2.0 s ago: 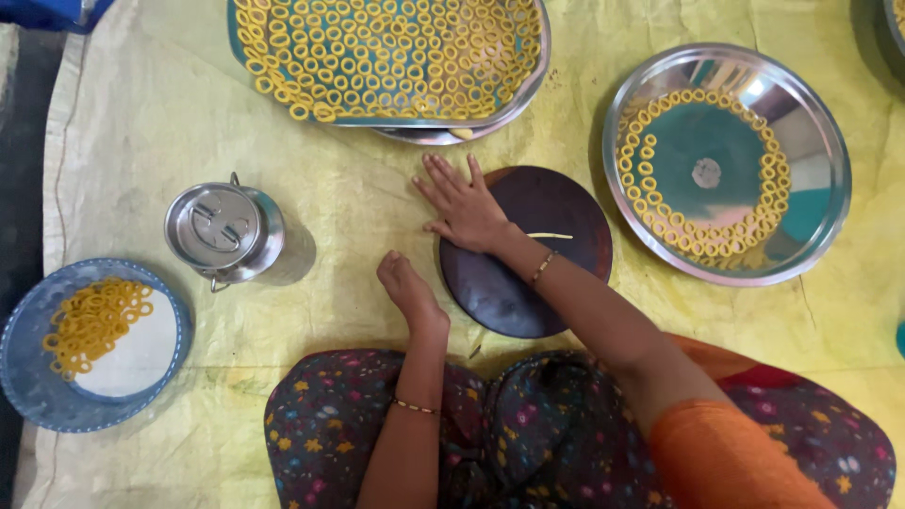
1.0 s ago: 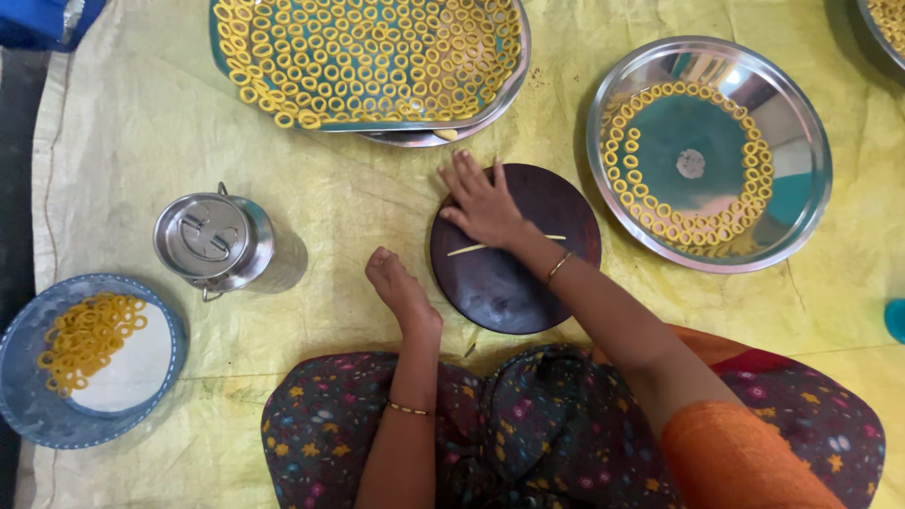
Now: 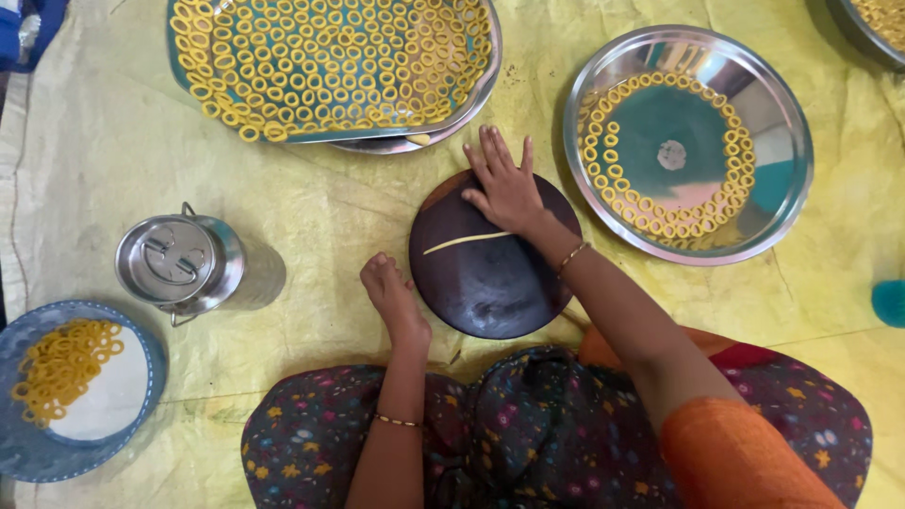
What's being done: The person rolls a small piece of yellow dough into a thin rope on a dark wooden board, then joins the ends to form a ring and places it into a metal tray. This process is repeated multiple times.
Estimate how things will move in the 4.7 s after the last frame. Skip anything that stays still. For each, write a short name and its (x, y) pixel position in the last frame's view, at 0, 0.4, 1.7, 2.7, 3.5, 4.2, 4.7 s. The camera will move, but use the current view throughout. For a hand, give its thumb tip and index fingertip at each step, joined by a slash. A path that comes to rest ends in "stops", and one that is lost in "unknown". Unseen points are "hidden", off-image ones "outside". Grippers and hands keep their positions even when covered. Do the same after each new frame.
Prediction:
thin yellow dough rope: (482, 236) (487, 246) (475, 234) (487, 265) (544, 288) stops
left hand: (382, 258)/(383, 255) (390, 259)/(391, 255) (554, 208)/(518, 164) (566, 271)/(536, 220) (605, 285)/(464, 217) (634, 277)/(649, 230) (636, 458)/(646, 397)
right hand: (463, 194)/(467, 145) (478, 209)/(482, 158) (588, 237)/(605, 206) (589, 234)/(605, 208) (526, 413)/(461, 386) (514, 325)/(511, 268) (488, 338)/(488, 310)

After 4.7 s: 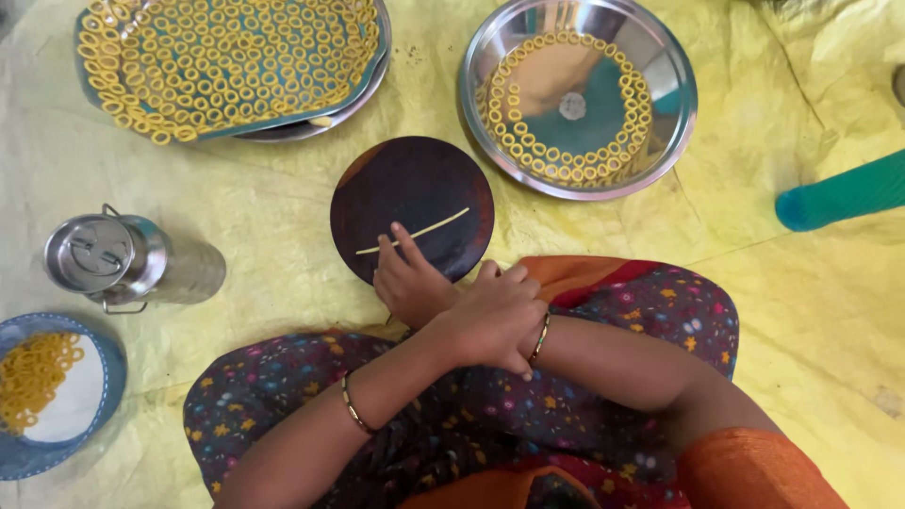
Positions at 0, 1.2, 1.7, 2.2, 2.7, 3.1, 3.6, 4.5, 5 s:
thin yellow dough rope: (414, 235) (408, 216) (410, 231) (392, 210) (410, 213) (414, 208) (408, 218) stops
left hand: (521, 377)/(528, 323) (463, 211)/(424, 171) (480, 237)/(445, 190) (461, 181)/(421, 139) (443, 213)/(405, 171) (445, 198)/(407, 157) (421, 209)/(382, 172) (421, 225)/(388, 181) (432, 207)/(402, 164)
right hand: (387, 291)/(385, 267) (470, 160)/(477, 146) (464, 159)/(471, 146) (466, 157)/(474, 145) (459, 163)/(467, 149) (451, 172)/(458, 158) (447, 184)/(454, 172) (440, 190)/(446, 176) (441, 189)/(447, 176)

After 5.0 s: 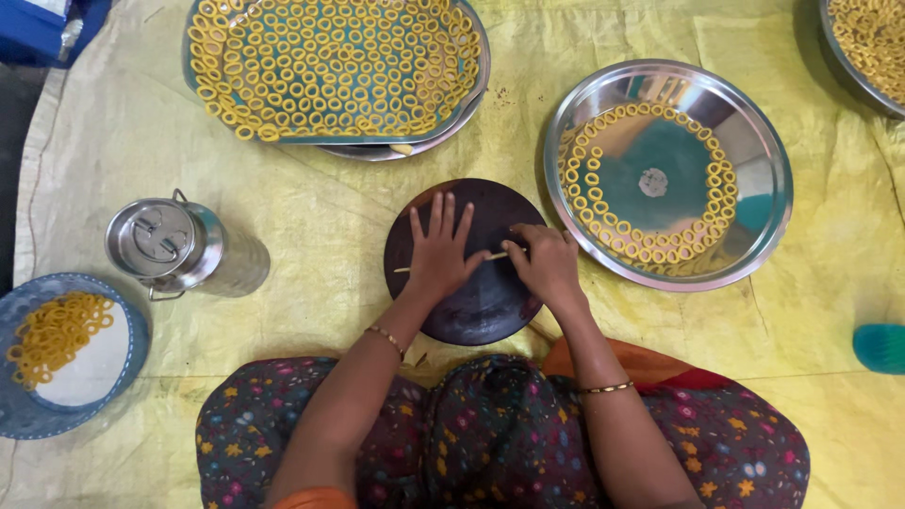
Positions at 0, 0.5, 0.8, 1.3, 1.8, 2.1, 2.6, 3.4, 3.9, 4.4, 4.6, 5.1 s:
thin yellow dough rope: (461, 260) (466, 252) (465, 255) (463, 256) (454, 262) (454, 262) (446, 266) (442, 255) (453, 268) (454, 259) (450, 275) (459, 242)
left hand: (489, 253)/(469, 203) (485, 225)/(456, 182) (490, 235)/(465, 187) (283, 345)/(188, 346) outside (166, 363)/(143, 363) (360, 273)/(369, 281) (355, 276)/(375, 274) (336, 275)/(351, 273) (348, 269)/(343, 273) (356, 267)/(346, 268) (357, 268)/(360, 260)
right hand: (506, 242)/(514, 229) (505, 244)/(513, 229) (504, 246)/(511, 232) (501, 255)/(506, 242) (511, 263)/(528, 232) (466, 278)/(495, 238) (381, 254)/(394, 207) (353, 237)/(358, 186) (364, 269)/(369, 220) (455, 230)/(469, 186) (457, 270)/(467, 222) (473, 182)/(496, 147)

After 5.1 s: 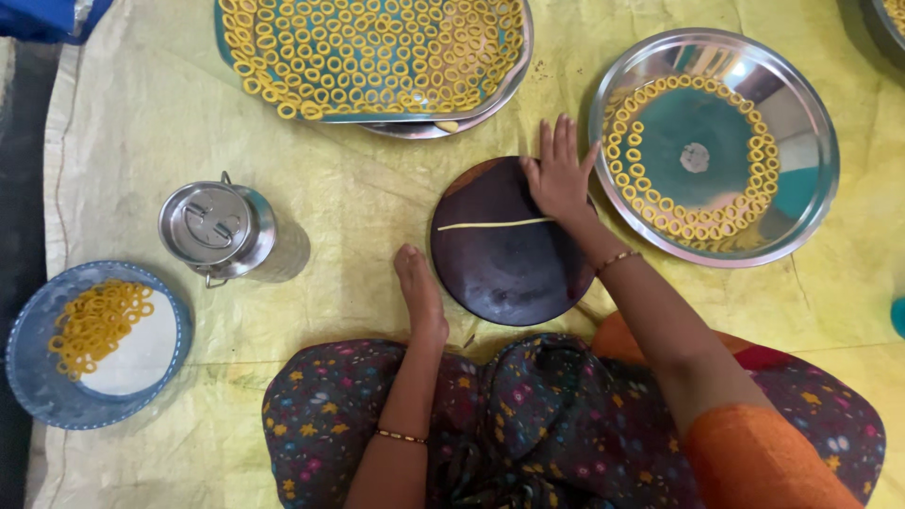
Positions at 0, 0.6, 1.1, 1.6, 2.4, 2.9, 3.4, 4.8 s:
thin yellow dough rope: (506, 223) (505, 258) (512, 251) (510, 251) (501, 252) (500, 250) (500, 250) (507, 253)
left hand: (412, 252)/(407, 245) (414, 251)/(409, 244) (406, 252)/(403, 243) (409, 252)/(402, 245) (379, 253)/(405, 237) (400, 258)/(411, 261) (365, 252)/(406, 247) (369, 253)/(369, 247)
right hand: (523, 160)/(545, 124) (499, 269)/(499, 216) (458, 309)/(454, 254) (459, 297)/(454, 248) (419, 269)/(414, 266) (408, 267)/(428, 272) (411, 265)/(408, 256) (431, 306)/(451, 254)

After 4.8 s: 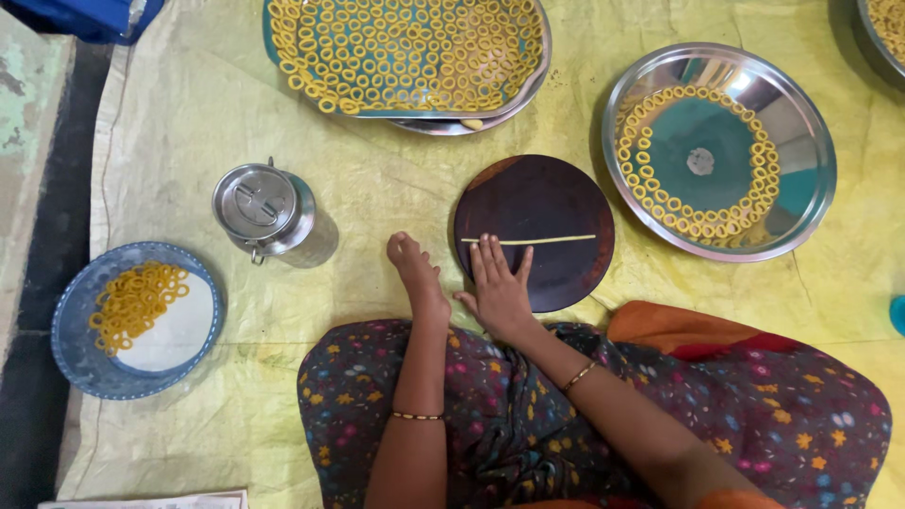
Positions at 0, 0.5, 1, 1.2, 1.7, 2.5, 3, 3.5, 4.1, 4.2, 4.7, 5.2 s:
thin yellow dough rope: (529, 242) (531, 224) (527, 232) (532, 216) (526, 215) (532, 218) (537, 216) (536, 222) (536, 229) stops
left hand: (401, 237)/(397, 236) (404, 235)/(393, 237) (410, 233)/(395, 235) (413, 233)/(398, 234) (436, 234)/(433, 226) (450, 243)/(447, 233) (459, 243)/(457, 235) (466, 244)/(465, 236) (464, 237)/(465, 231) (464, 238)/(466, 233) (466, 238)/(471, 236) (466, 238)/(473, 236)
right hand: (455, 291)/(476, 243) (459, 265)/(477, 211) (477, 276)/(502, 227) (537, 192)/(565, 158) (581, 215)/(581, 202) (599, 208)/(594, 207) (579, 194)/(591, 165) (545, 225)/(558, 181) (551, 214)/(564, 170) (543, 211)/(555, 169) (538, 211)/(546, 168) (521, 235)/(525, 190)

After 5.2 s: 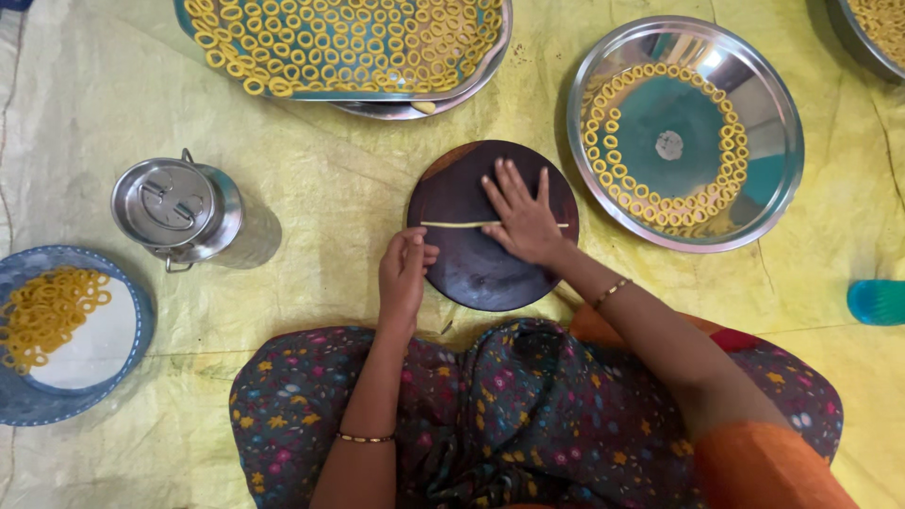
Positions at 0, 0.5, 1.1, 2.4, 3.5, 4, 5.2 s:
left hand: (419, 235)/(428, 231) (421, 235)/(430, 232) (414, 231)/(421, 225) (359, 225)/(373, 213) (334, 232)/(360, 218) (339, 231)/(364, 218) (349, 233)/(370, 221)
right hand: (482, 228)/(486, 178) (455, 194)/(459, 144) (439, 223)/(442, 169) (405, 207)/(398, 159) (401, 282)/(388, 233) (440, 207)/(447, 158) (427, 261)/(432, 207)

